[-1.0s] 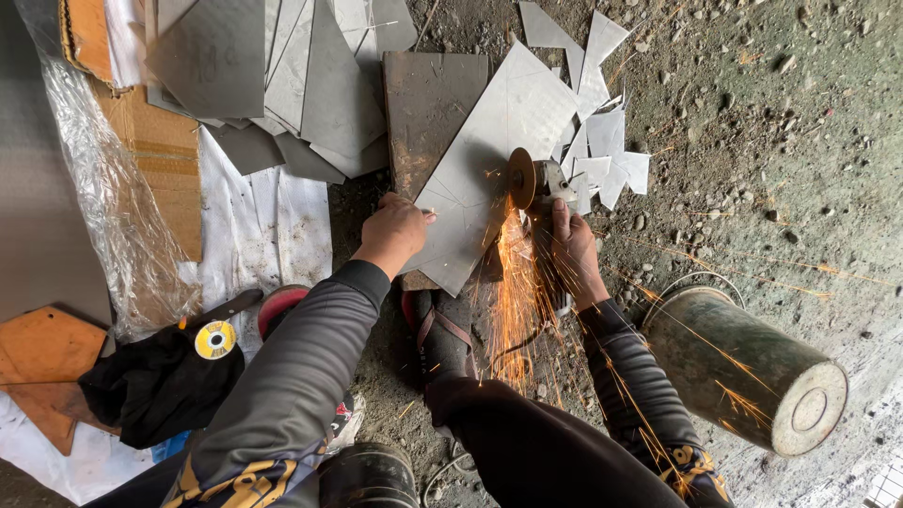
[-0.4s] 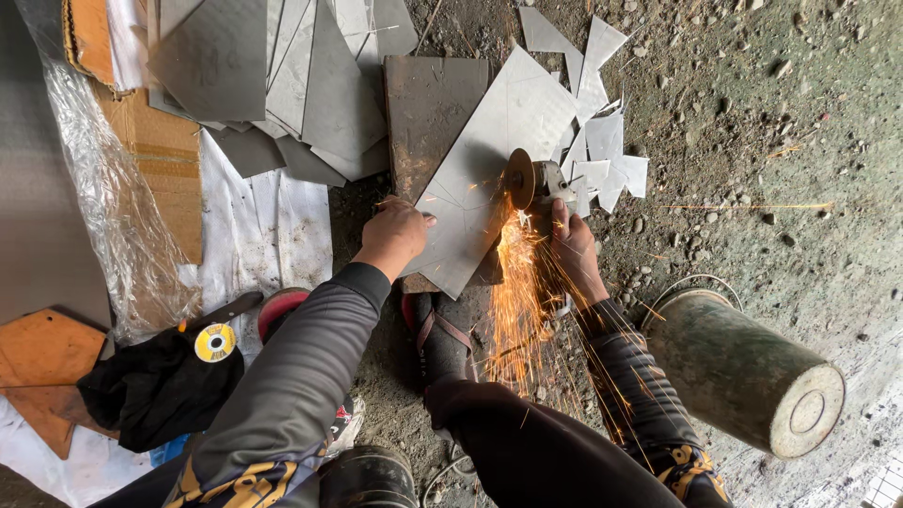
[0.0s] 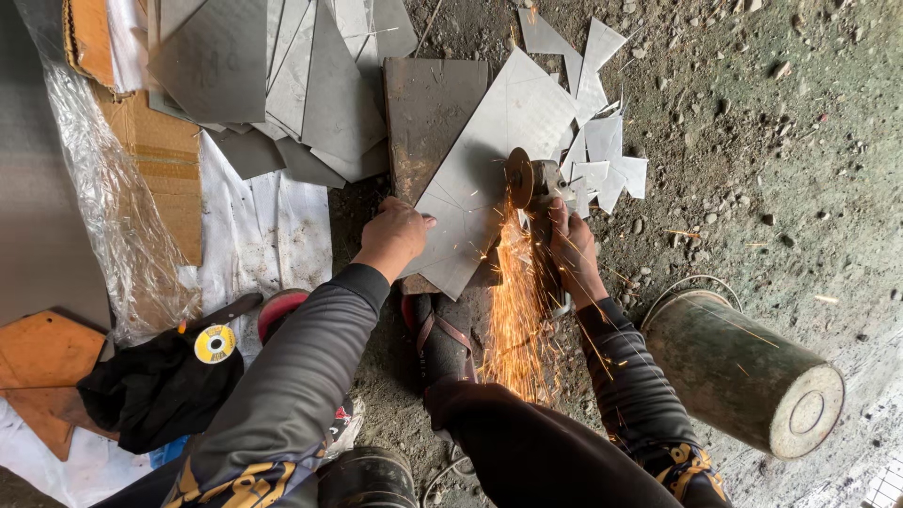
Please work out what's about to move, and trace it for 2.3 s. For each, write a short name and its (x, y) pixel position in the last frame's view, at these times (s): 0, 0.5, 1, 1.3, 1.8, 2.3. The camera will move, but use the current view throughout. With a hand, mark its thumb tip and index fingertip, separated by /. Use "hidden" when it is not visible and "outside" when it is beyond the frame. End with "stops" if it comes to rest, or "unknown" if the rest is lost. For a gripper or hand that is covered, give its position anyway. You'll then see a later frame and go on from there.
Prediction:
angle grinder: (543, 207) (547, 255) (548, 264) (547, 278) (544, 279) (537, 274)
long grey metal sheet with scribed lines: (484, 172) (474, 184) (474, 189) (481, 219) (491, 219) (491, 216)
left hand: (431, 219)/(384, 208) (425, 236)/(392, 236) (424, 245)/(399, 255) (431, 264)/(407, 272) (429, 271)/(395, 261) (464, 230)/(484, 192)
right hand: (559, 202)/(554, 222) (572, 241)/(552, 261) (573, 255)/(551, 267) (570, 267)/(549, 278) (566, 268)/(548, 282) (554, 262)/(545, 283)

